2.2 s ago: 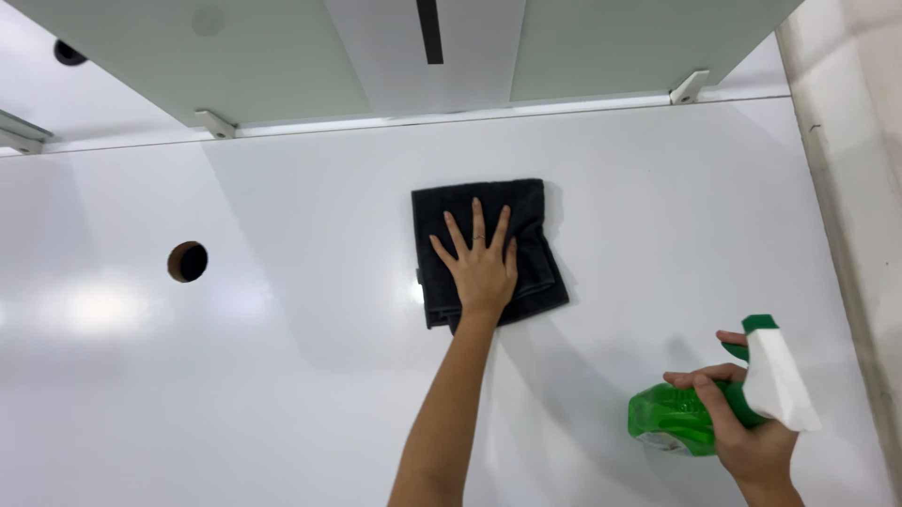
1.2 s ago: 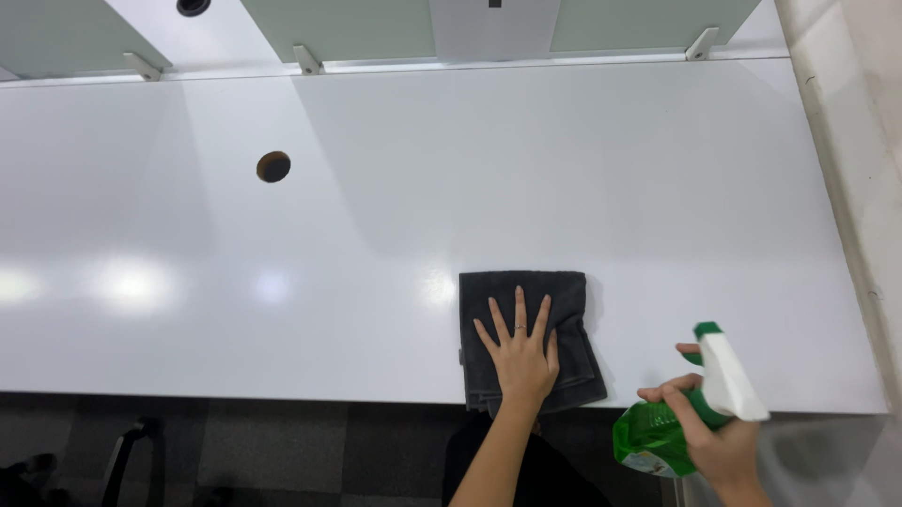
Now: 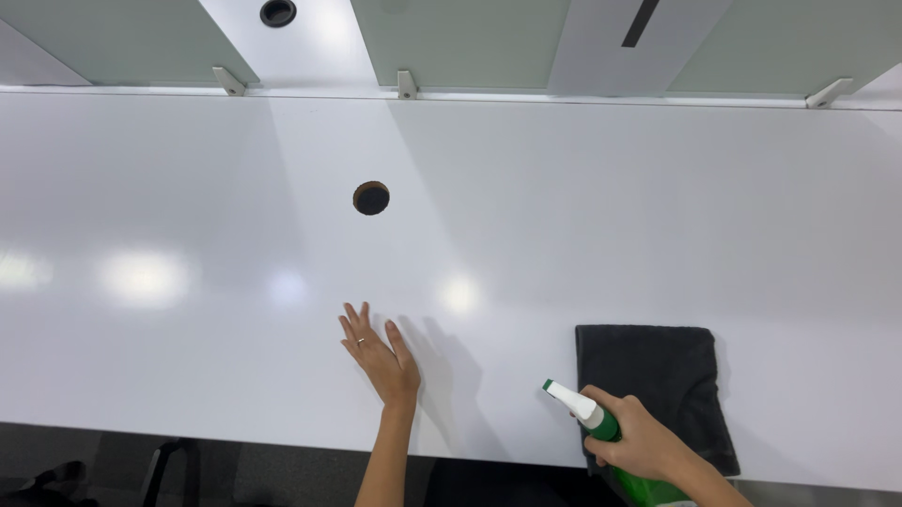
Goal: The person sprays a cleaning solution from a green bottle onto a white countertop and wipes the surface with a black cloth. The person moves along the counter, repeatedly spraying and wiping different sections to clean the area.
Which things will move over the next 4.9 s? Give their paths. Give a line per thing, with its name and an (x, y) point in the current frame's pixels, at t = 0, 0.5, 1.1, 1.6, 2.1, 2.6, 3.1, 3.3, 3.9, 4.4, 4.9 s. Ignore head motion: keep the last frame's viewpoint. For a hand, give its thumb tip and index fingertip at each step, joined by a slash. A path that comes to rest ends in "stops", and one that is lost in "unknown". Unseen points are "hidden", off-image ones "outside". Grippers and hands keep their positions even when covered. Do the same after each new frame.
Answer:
folded black cloth: (654, 397) (654, 397) (614, 410) (583, 410) (494, 412) (501, 365) (480, 275) (485, 297) (523, 357) (521, 272) (502, 194)
green spray bottle with white nozzle: (616, 442) (682, 357) (734, 463) (736, 466) (692, 452) (688, 423) (693, 445) (695, 429) (693, 402) (681, 369) (699, 383)
left hand: (389, 323)/(364, 305) (410, 332)/(384, 311) (642, 415)/(640, 361) (619, 421)/(609, 367) (527, 406)/(515, 363) (546, 359)/(527, 317) (509, 266)/(508, 237) (512, 293)/(511, 262) (560, 350)/(551, 314) (553, 267)/(545, 234) (531, 188)/(522, 159)
right hand: (588, 441)/(575, 409) (652, 329)/(646, 307) (706, 431)/(705, 391) (706, 437)/(706, 397) (668, 427)/(669, 389) (669, 400)/(675, 364) (680, 416)/(687, 389) (678, 400)/(680, 381) (678, 378)/(690, 348) (658, 352)/(672, 323) (681, 365)/(694, 332)

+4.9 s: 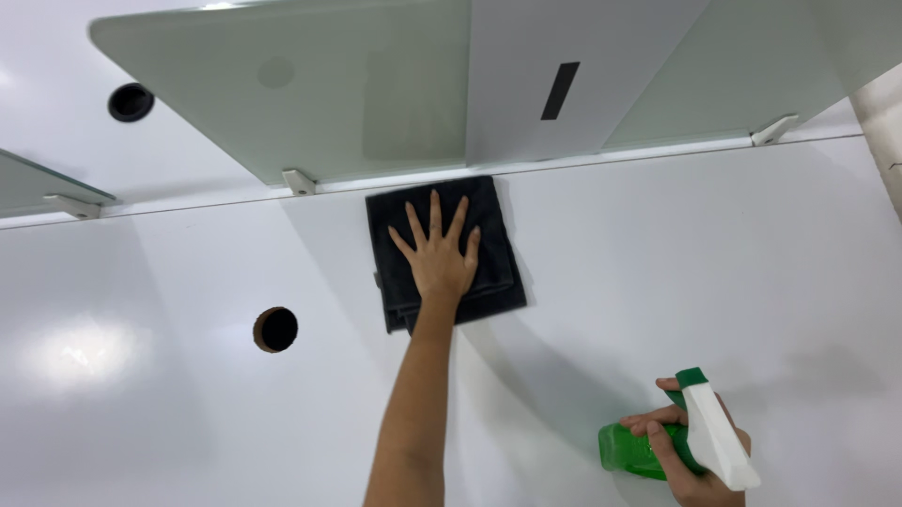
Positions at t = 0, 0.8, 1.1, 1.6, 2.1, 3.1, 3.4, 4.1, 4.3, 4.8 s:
folded black cloth: (443, 252) (474, 331) (497, 374) (459, 253) (449, 227) (476, 479) outside stops
green spray bottle with white nozzle: (674, 439) (665, 427) (666, 428) (670, 420) (667, 410) outside outside (477, 498) (483, 480) (479, 361)
left hand: (476, 230)/(463, 199) (496, 325)/(489, 289) (523, 360)/(514, 324) (487, 239)/(478, 207) (479, 222)/(471, 191) (522, 403)/(511, 367) (392, 408)/(368, 380) (232, 430)/(231, 410) (227, 420)/(227, 401) (233, 403)/(233, 384)
right hand: (653, 419)/(662, 381) (643, 411)/(651, 380) (642, 408)/(649, 375) (650, 401)/(659, 368) (650, 392)/(659, 360) (576, 488)/(577, 439) outside/(504, 464) (444, 493)/(439, 462) (449, 466)/(443, 430) (449, 331)/(446, 300)

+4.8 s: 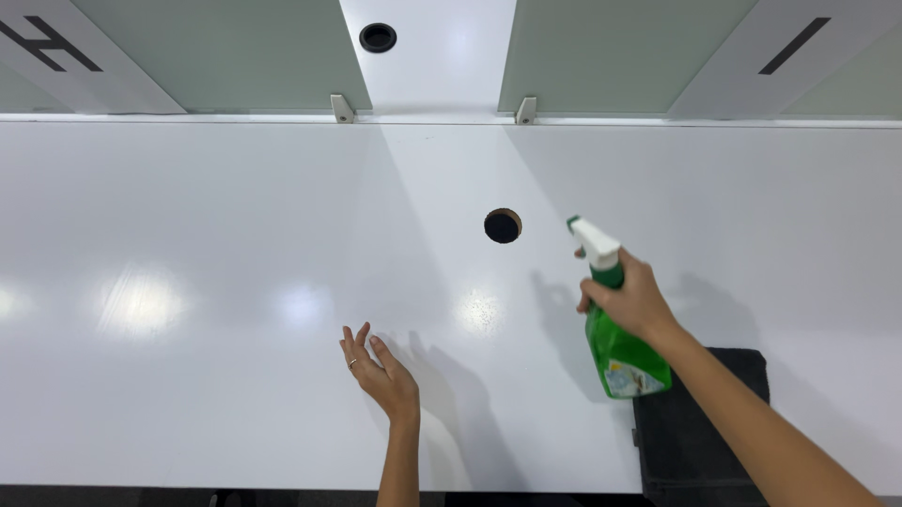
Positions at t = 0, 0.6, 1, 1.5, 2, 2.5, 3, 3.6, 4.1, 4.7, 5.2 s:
folded black cloth: (703, 424) (703, 424) (703, 424) (591, 347) (499, 378) (480, 358) (525, 217) (552, 160) (546, 126) (542, 182) (552, 312)
green spray bottle with white nozzle: (616, 313) (596, 378) (608, 448) (696, 428) (662, 404) (646, 366) (679, 350) (686, 303) (677, 257) (667, 233) (684, 343)
left hand: (373, 339)/(366, 325) (380, 333)/(368, 319) (420, 320)/(407, 304) (625, 353)/(618, 312) (517, 364)/(508, 325) (511, 359)/(494, 314) (520, 253)/(504, 217) (530, 218)/(515, 181) (523, 185)/(510, 149) (526, 241)/(512, 199) (570, 361)/(554, 314)
right hand: (588, 284)/(582, 258) (564, 354)/(565, 315) (572, 429)/(563, 386) (673, 399)/(676, 365) (640, 380)/(640, 345) (625, 343)/(628, 308) (665, 328)/(675, 297) (669, 284)/(682, 258) (665, 240)/(690, 215) (665, 213)/(692, 187) (682, 322)/(708, 296)

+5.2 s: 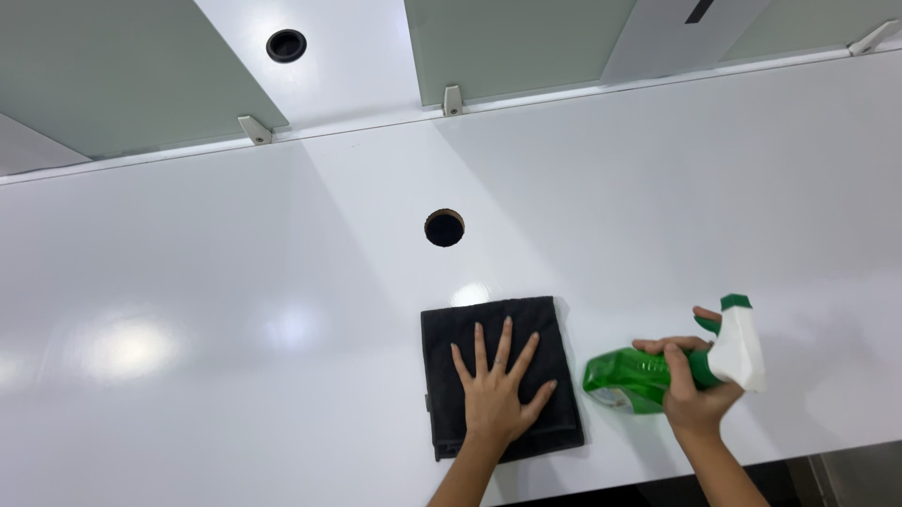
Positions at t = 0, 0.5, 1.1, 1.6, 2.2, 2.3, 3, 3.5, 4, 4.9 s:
folded black cloth: (500, 376) (473, 314) (452, 367) (439, 322) (461, 169) (458, 153) (474, 163) (483, 292) (477, 332) (607, 424)
green spray bottle with white nozzle: (675, 368) (689, 383) (681, 385) (684, 375) (697, 355) (698, 350) (700, 353) (673, 403) (588, 410) (615, 327)
left hand: (556, 387)/(536, 336) (525, 311)/(507, 269) (511, 358)/(492, 316) (495, 318)/(476, 277) (517, 209)/(497, 168) (516, 194)/(495, 153) (522, 208)/(500, 168) (544, 310)/(525, 267) (502, 307)/(483, 279) (356, 327)/(338, 314)
right hand: (671, 345)/(699, 313) (685, 357)/(715, 322) (671, 362)/(696, 324) (678, 350)/(705, 314) (692, 328)/(721, 303) (691, 325)/(718, 298) (692, 325)/(722, 299) (663, 372)/(687, 338) (563, 398)/(563, 356) (587, 305)/(584, 286)

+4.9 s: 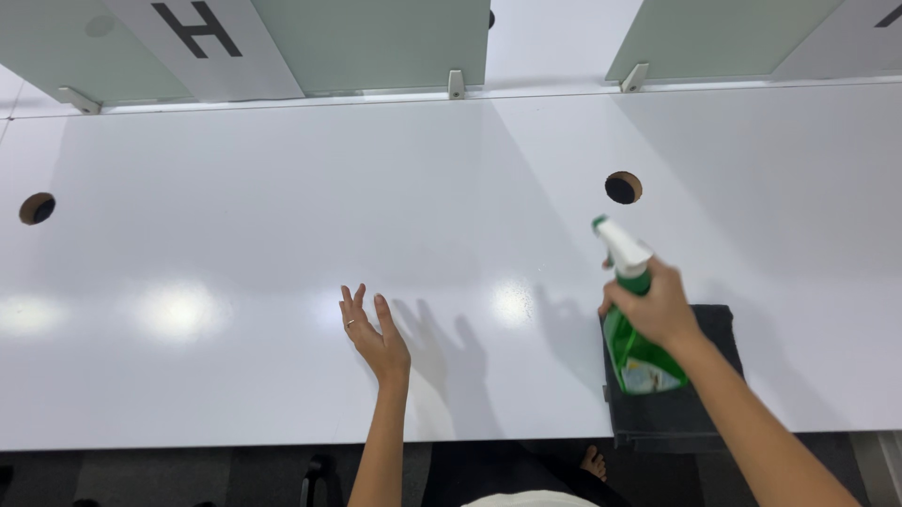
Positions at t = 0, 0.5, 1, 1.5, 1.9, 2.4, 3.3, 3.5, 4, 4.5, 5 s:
folded black cloth: (676, 377) (676, 377) (586, 321) (510, 306) (470, 295) (492, 253) (498, 234) (489, 282) (500, 300) (574, 214) (589, 136)
green spray bottle with white nozzle: (637, 313) (678, 345) (688, 358) (676, 345) (663, 344) (650, 336) (628, 262) (606, 248) (614, 270) (676, 273) (710, 293)
left hand: (379, 299)/(360, 287) (522, 306)/(507, 283) (585, 325)/(565, 286) (495, 309)/(489, 274) (481, 317)/(468, 279) (510, 289)/(487, 252) (514, 287)/(497, 247) (510, 334)/(496, 292) (513, 330)/(494, 290) (556, 260)/(537, 222) (568, 198)/(551, 161)
right hand: (610, 290)/(607, 271) (668, 313)/(676, 281) (677, 330)/(692, 302) (669, 316)/(683, 286) (653, 318)/(655, 301) (641, 313)/(657, 286) (623, 246)/(648, 217) (600, 231)/(627, 202) (608, 251)/(620, 234) (665, 253)/(683, 234) (697, 271)/(728, 245)

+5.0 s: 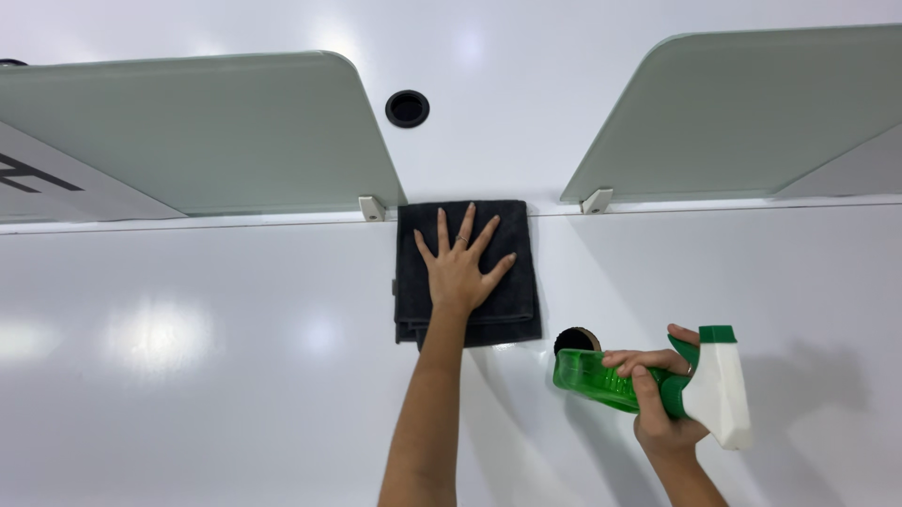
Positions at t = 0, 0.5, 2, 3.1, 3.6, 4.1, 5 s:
folded black cloth: (465, 272) (431, 249) (471, 214) (474, 385) (473, 397) (451, 311) (443, 230)
green spray bottle with white nozzle: (654, 387) (668, 372) (699, 391) (685, 439) (675, 444) (670, 434) (677, 418)
left hand: (514, 259)/(495, 217) (476, 237)/(456, 198) (515, 199)/(493, 162) (516, 383)/(496, 340) (518, 383)/(493, 337) (496, 296)/(471, 255) (477, 220)/(466, 187)
right hand: (640, 361)/(672, 332) (653, 351)/(684, 321) (684, 368)/(718, 338) (676, 415)/(708, 384) (662, 417)/(692, 384) (656, 407)/(685, 376) (668, 392)/(697, 363)

